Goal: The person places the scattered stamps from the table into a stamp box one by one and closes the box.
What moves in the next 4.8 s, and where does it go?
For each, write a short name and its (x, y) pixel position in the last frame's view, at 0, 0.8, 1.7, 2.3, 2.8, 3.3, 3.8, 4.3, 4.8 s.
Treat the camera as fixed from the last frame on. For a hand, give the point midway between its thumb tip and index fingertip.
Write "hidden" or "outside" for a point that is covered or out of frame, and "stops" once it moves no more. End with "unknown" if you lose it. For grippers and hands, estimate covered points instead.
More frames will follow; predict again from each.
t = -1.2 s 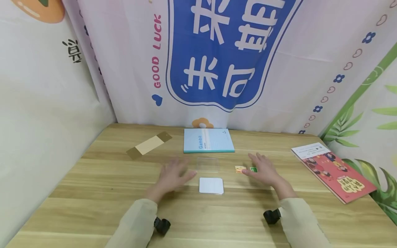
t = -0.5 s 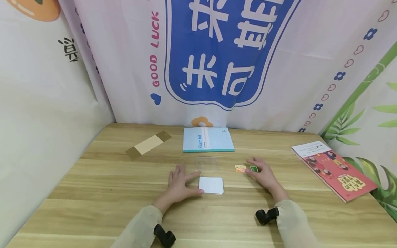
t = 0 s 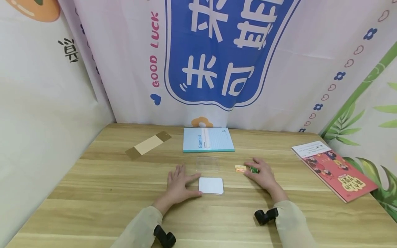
right hand: (239, 167) (238, 169) (238, 169) (235, 170) (236, 171) stops

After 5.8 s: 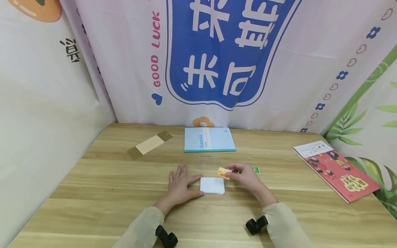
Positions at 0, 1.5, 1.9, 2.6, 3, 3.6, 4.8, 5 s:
orange and yellow stamp: (224, 173) (207, 186) stops
right hand: (220, 171) (202, 183) (202, 184) (205, 177) (233, 161) (253, 163) (250, 168) (250, 168)

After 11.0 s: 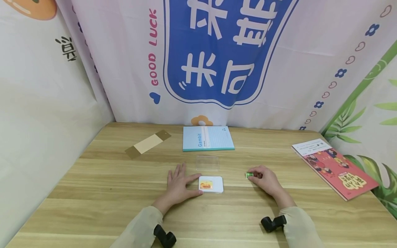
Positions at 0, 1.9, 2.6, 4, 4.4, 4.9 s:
green stamp: (249, 175) (245, 173) (220, 181) (218, 185) stops
right hand: (242, 175) (239, 171) (213, 178) (219, 170) (216, 161) (211, 163)

